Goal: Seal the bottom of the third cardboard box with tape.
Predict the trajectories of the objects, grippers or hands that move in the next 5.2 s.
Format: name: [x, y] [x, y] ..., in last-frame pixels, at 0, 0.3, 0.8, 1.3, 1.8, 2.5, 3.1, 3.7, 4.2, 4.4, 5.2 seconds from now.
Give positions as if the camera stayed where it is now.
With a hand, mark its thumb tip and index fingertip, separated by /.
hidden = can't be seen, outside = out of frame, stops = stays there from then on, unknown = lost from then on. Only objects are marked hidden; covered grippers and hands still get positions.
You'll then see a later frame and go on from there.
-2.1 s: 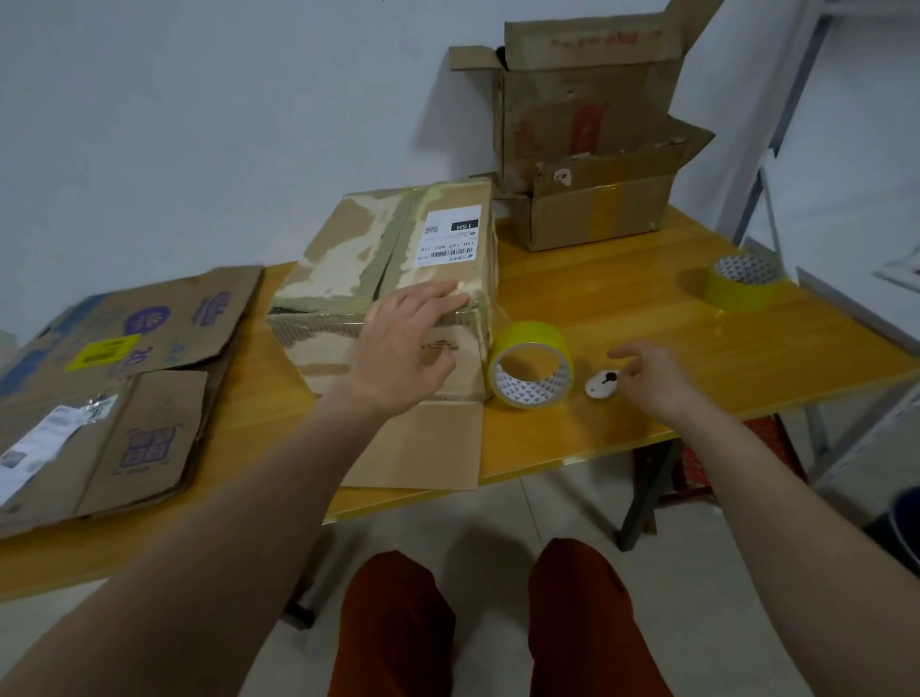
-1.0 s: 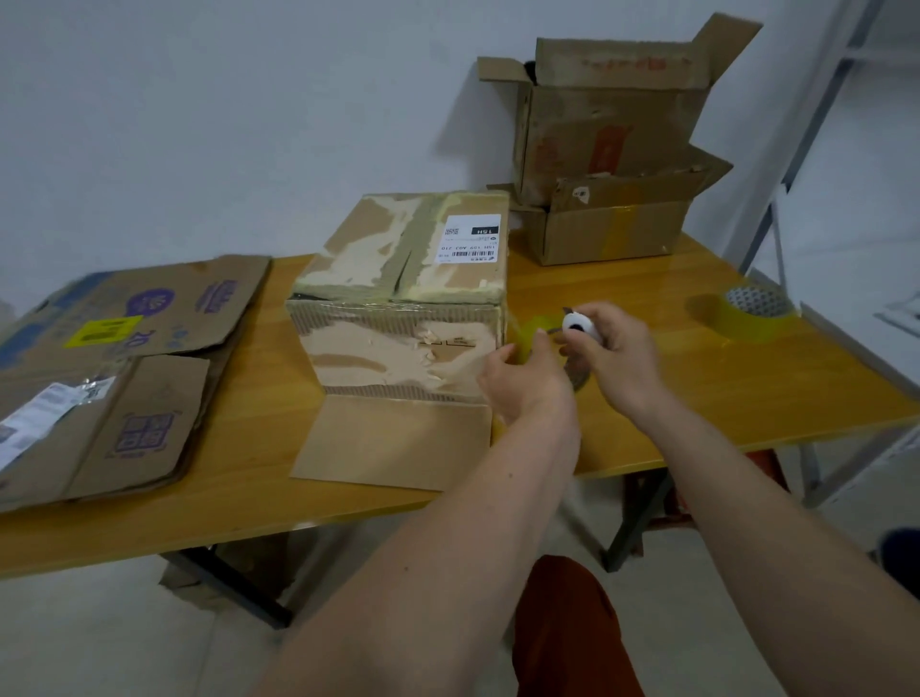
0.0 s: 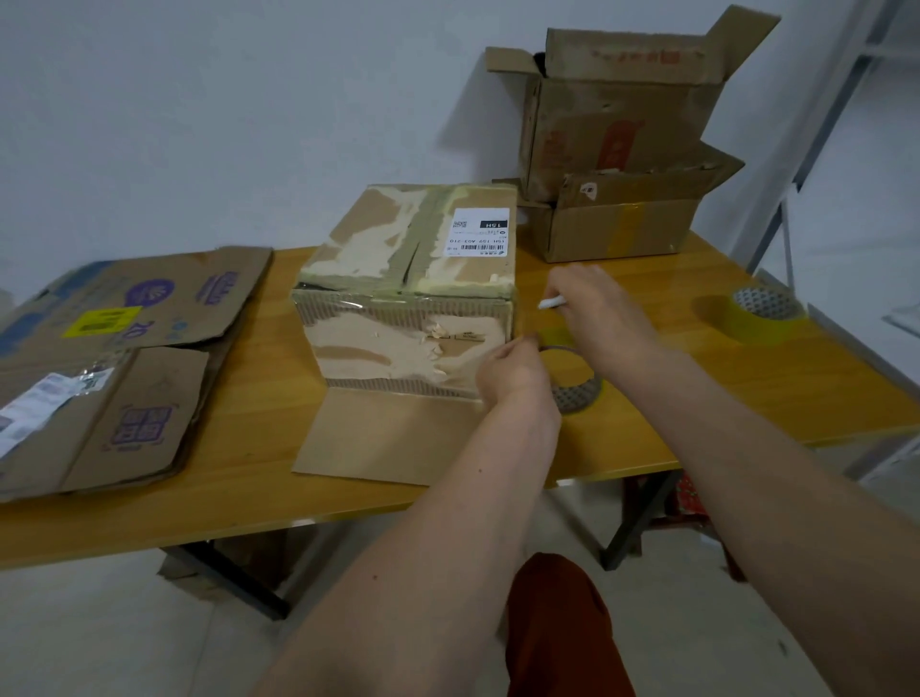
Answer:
cardboard box with torn patches and white shipping label: [411, 292] [411, 292] [411, 292] [421, 278] [401, 285] [396, 290] [373, 291] [352, 288] [338, 282] [343, 284] [335, 296]
yellow tape roll: [563, 372] [572, 393] [520, 438] [464, 415] [460, 419] [421, 413] [362, 399] [326, 404] [287, 404] [285, 404] [274, 414]
small white box cutter: [555, 302] [577, 303] [604, 385] [618, 390] stops
left hand: [540, 338]/[542, 346] [551, 344]/[547, 358] [534, 374]/[533, 388] [489, 366]/[485, 376] [492, 372]/[482, 382] [429, 366]/[428, 375] [368, 352]/[365, 364] [335, 353]/[332, 363] [289, 359]/[285, 369] [285, 359]/[280, 369] [271, 360]/[272, 373]
right hand: [565, 303]/[550, 301] [563, 315]/[561, 303] [599, 376]/[612, 370] [517, 312]/[545, 270] [519, 272]/[513, 241] [479, 310]/[477, 269] [403, 296]/[415, 254] [367, 304]/[373, 255] [315, 300]/[321, 248] [306, 297]/[310, 264] [329, 289]/[343, 284]

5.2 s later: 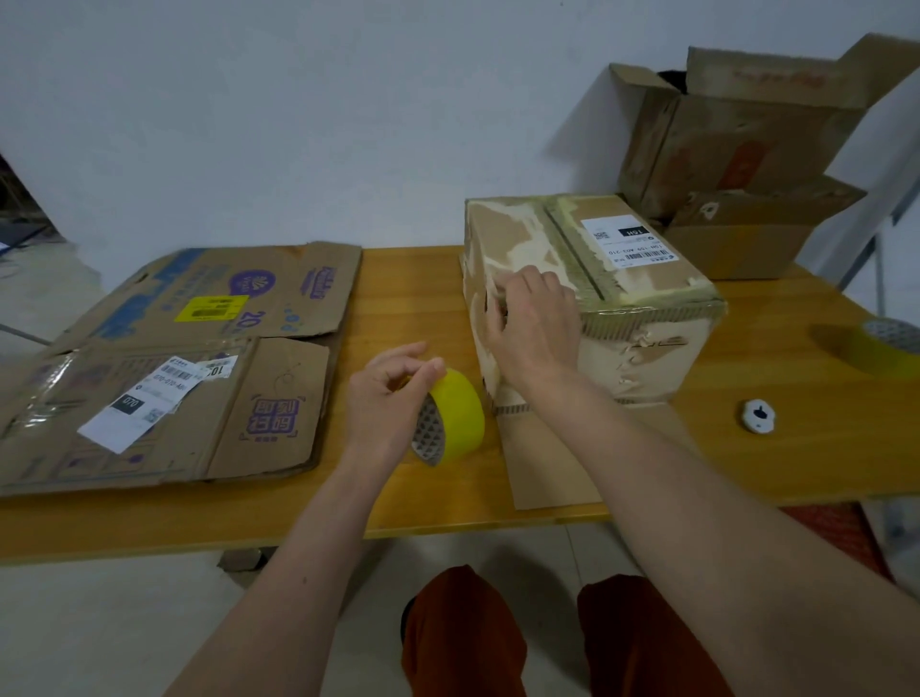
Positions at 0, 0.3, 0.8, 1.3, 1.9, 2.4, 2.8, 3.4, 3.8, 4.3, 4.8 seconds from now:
cardboard box with torn patches and white shipping label: [586, 302] [586, 303] [600, 295] [612, 298] [594, 294] [591, 316] [572, 322] [585, 279] [565, 272] [539, 310] [535, 308]
yellow tape roll: [447, 417] [451, 425] [550, 406] [544, 409] [511, 382] [575, 435] [599, 459] [517, 366] [516, 362] [504, 375] [587, 423]
left hand: [442, 361]/[448, 374] [441, 369]/[450, 381] [567, 343]/[552, 372] [555, 341]/[550, 364] [520, 313]/[523, 337] [559, 334]/[578, 372] [606, 373]/[599, 416] [522, 301]/[519, 332] [509, 300]/[510, 334] [511, 303]/[499, 337] [607, 332]/[606, 370]
right hand: [492, 293]/[499, 288] [496, 317]/[500, 303] [542, 330]/[524, 287] [705, 298]/[683, 269] [682, 323]/[673, 297] [597, 352]/[582, 341] [619, 329]/[610, 297] [698, 298]/[734, 266] [651, 269]/[672, 237] [608, 338]/[611, 324] [636, 285]/[642, 275]

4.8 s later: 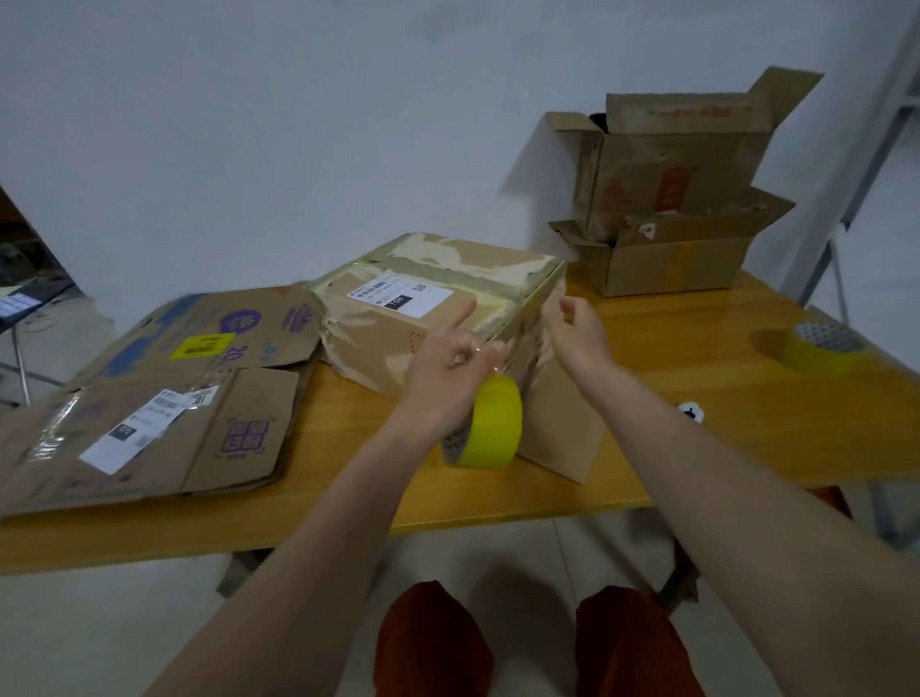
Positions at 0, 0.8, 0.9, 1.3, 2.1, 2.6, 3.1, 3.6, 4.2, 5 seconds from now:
cardboard box with torn patches and white shipping label: [443, 328] [479, 346] [503, 346] [520, 356] stops
yellow tape roll: [483, 423] [436, 449] [431, 443] [464, 465] [490, 472] [497, 482] [503, 475] [520, 348] [532, 328] [525, 327]
left hand: [499, 344]/[494, 376] [429, 378]/[430, 408] [442, 380]/[432, 409] [489, 449]/[473, 431] [503, 408]/[469, 390] [484, 425]/[476, 387] [485, 425]/[485, 416] [459, 357]/[455, 346] [388, 352]/[383, 349] [389, 356]/[384, 357]
right hand: [548, 303]/[560, 294] [579, 305]/[588, 319] [599, 321]/[609, 339] [571, 323]/[569, 306] [478, 397]/[479, 407] [474, 403]/[468, 411] [493, 359]/[492, 358] [481, 384]/[498, 350] [567, 328]/[556, 308] [548, 303]/[534, 298]

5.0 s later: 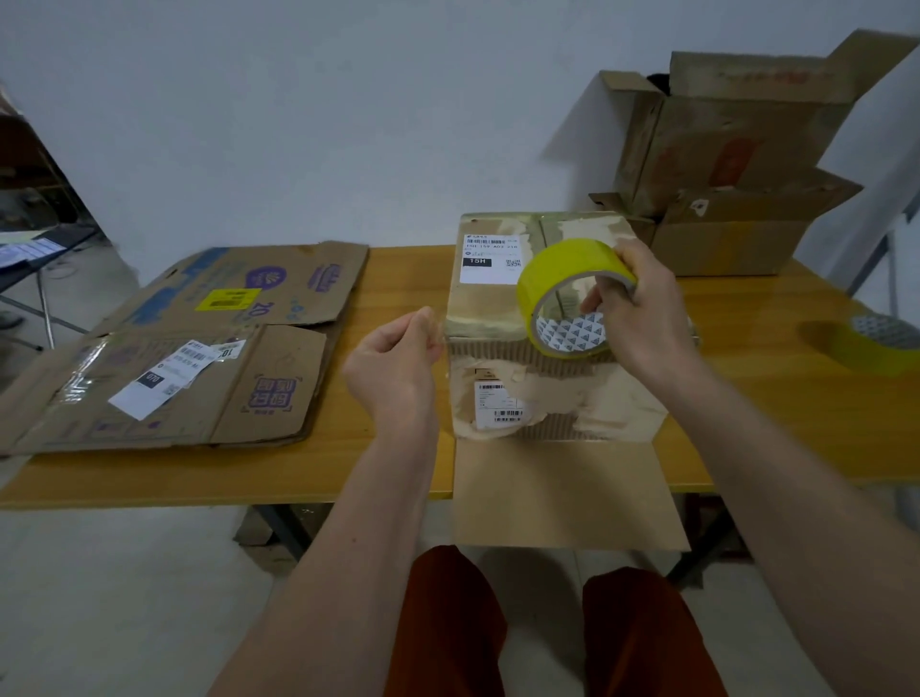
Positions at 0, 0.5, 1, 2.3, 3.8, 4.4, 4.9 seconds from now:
yellow tape roll: [576, 297] [557, 296] [561, 296] [645, 299] [757, 329] [743, 348] [753, 341]
left hand: [430, 318]/[425, 319] [437, 339]/[432, 342] [442, 396]/[415, 388] [496, 326]/[491, 295] [574, 347]/[534, 303] [589, 358]/[560, 306] [628, 365]/[616, 331]
right hand: [605, 272]/[589, 266] [593, 270]/[579, 266] [596, 275]/[581, 272] [666, 286]/[653, 293] [790, 320]/[758, 286] [761, 337]/[741, 306] [645, 355]/[635, 321]

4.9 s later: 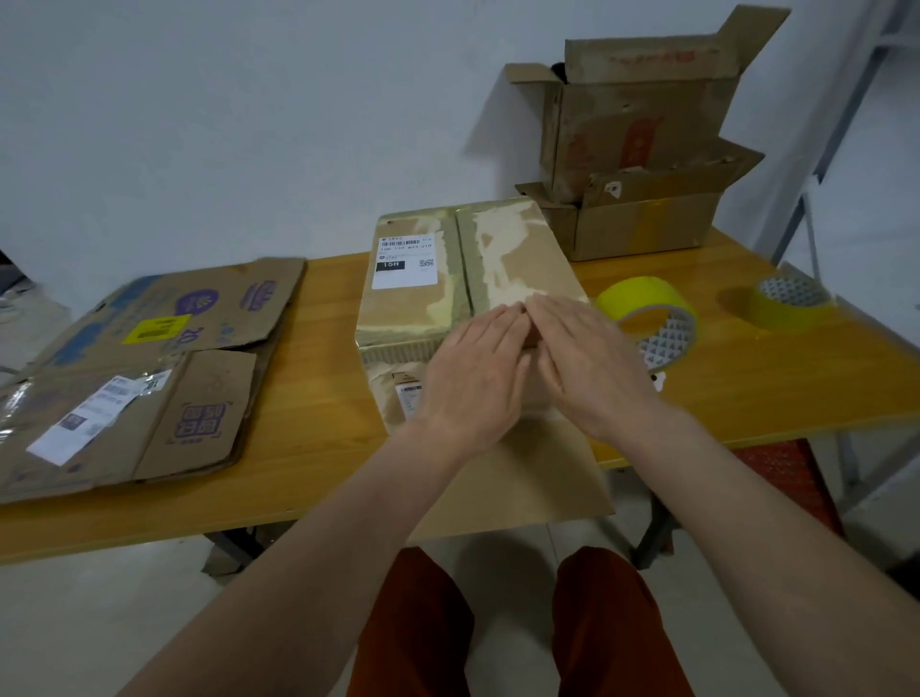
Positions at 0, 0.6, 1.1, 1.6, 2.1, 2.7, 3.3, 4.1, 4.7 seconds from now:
yellow tape roll: [647, 323] [647, 323] [647, 323] [647, 323] [647, 323] [655, 322] [628, 332] [666, 269] [665, 259]
small white box cutter: [657, 381] [657, 381] [657, 381] [657, 381] [657, 381] [657, 381] [657, 381] [635, 387] [624, 325]
left hand: [525, 354]/[518, 322] [452, 328]/[446, 304] [445, 357]/[426, 308] [409, 326]/[418, 306] [519, 288]/[499, 269] [587, 319]/[589, 273] [639, 332]/[604, 313] [641, 294]/[640, 294] [640, 289]/[638, 285]
right hand: [539, 343]/[535, 310] [527, 332]/[521, 311] [446, 341]/[432, 299] [536, 319]/[511, 284] [561, 322]/[546, 266] [679, 328]/[661, 301] [642, 344]/[648, 316] [619, 381]/[621, 380] [612, 313]/[618, 315]

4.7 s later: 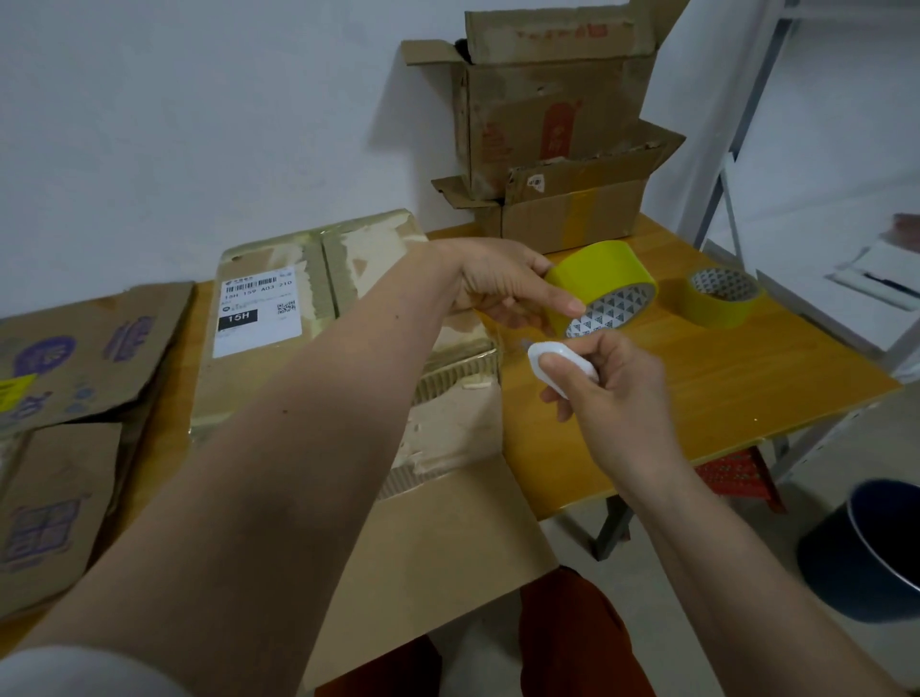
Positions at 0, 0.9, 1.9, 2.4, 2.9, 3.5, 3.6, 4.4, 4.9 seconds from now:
yellow tape roll: [601, 289] [578, 240] [326, 264] [403, 267] [657, 367] [683, 355] [689, 369] [695, 404] [695, 404]
small white box cutter: [561, 368] [573, 393] [593, 401] stops
left hand: [576, 316]/[573, 309] [576, 294]/[562, 272] [404, 308]/[384, 290] [463, 327]/[442, 302] [630, 429]/[633, 386] [563, 388]/[586, 358] [555, 396]/[581, 374] [457, 378]/[413, 302] [425, 373]/[420, 311]
right hand: [546, 353]/[552, 357] [557, 384]/[559, 379] [479, 351]/[491, 310] [571, 369]/[540, 348] [649, 391]/[650, 371] [665, 377]/[673, 352] [674, 367]/[671, 354] [571, 399]/[565, 386] [458, 368]/[508, 327]

